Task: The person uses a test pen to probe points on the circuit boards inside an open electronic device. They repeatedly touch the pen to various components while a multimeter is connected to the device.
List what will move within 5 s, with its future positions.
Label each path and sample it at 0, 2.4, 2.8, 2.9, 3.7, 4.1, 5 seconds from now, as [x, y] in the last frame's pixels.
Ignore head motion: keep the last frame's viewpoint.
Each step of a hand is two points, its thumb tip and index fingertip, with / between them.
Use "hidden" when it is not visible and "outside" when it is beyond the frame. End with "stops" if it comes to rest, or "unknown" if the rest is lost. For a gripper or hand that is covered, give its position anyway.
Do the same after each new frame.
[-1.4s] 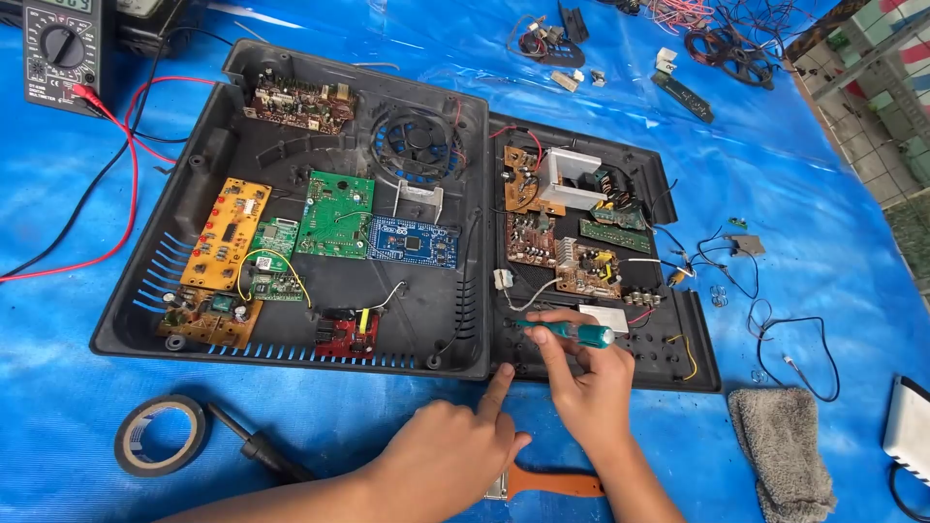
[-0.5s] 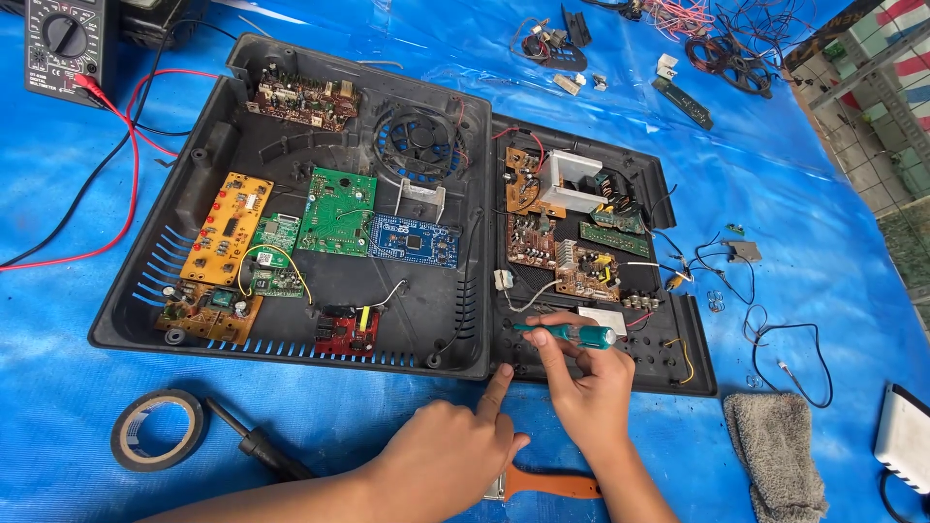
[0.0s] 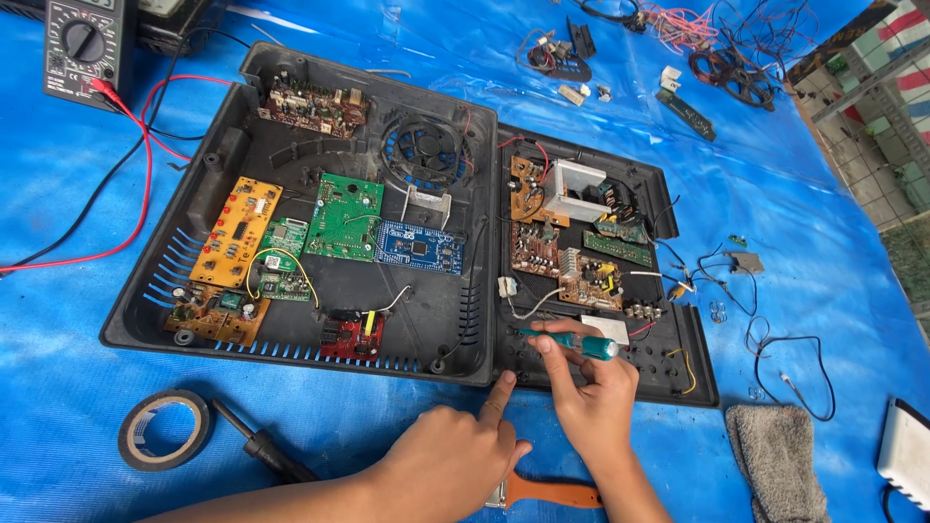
teal test pen: [573, 341] [588, 359] [583, 359] [583, 358] [584, 356] [600, 353] [579, 346]
right hand: [543, 342]/[543, 333] [559, 353]/[563, 340] [553, 352]/[558, 341] [552, 354]/[558, 340] [551, 352]/[556, 337] [570, 350]/[578, 335] [556, 342]/[557, 339]

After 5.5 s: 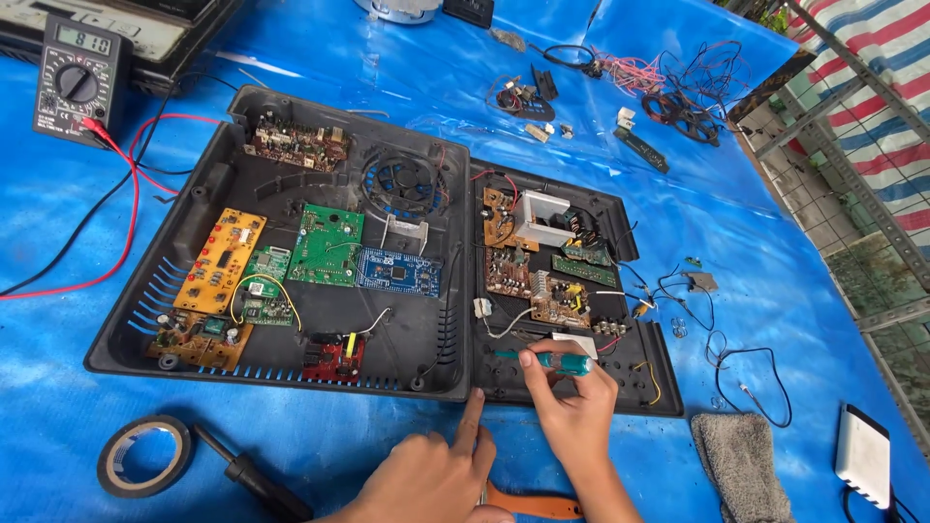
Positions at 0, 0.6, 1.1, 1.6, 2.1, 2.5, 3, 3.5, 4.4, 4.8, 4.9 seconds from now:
left hand: [512, 518]/[476, 435] [484, 467]/[478, 437] [487, 467]/[472, 440] [487, 468]/[476, 438] [473, 447]/[476, 433] [475, 448]/[473, 435] [474, 447]/[474, 433] [503, 500]/[474, 438] [508, 522]/[459, 454] [510, 522]/[461, 445] [510, 522]/[462, 442]

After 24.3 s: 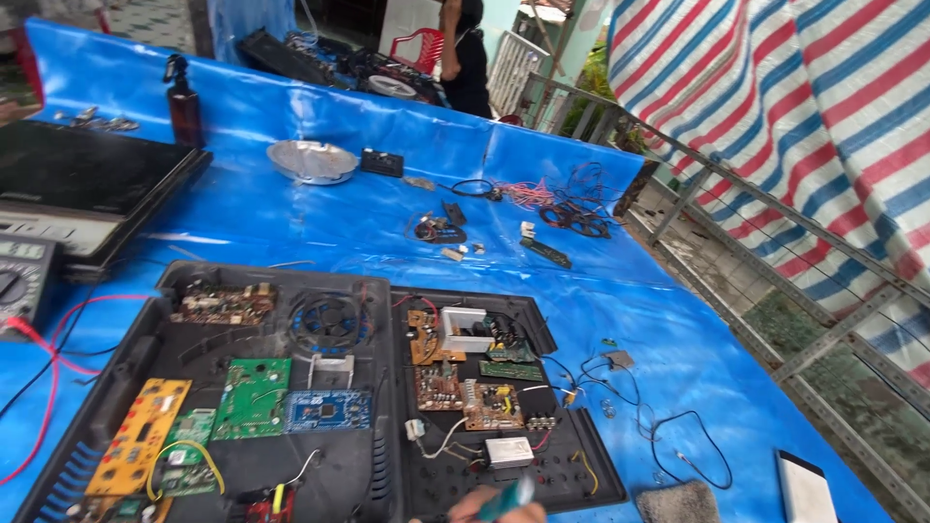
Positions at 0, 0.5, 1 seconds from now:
teal test pen: hidden [526, 474] [485, 503]

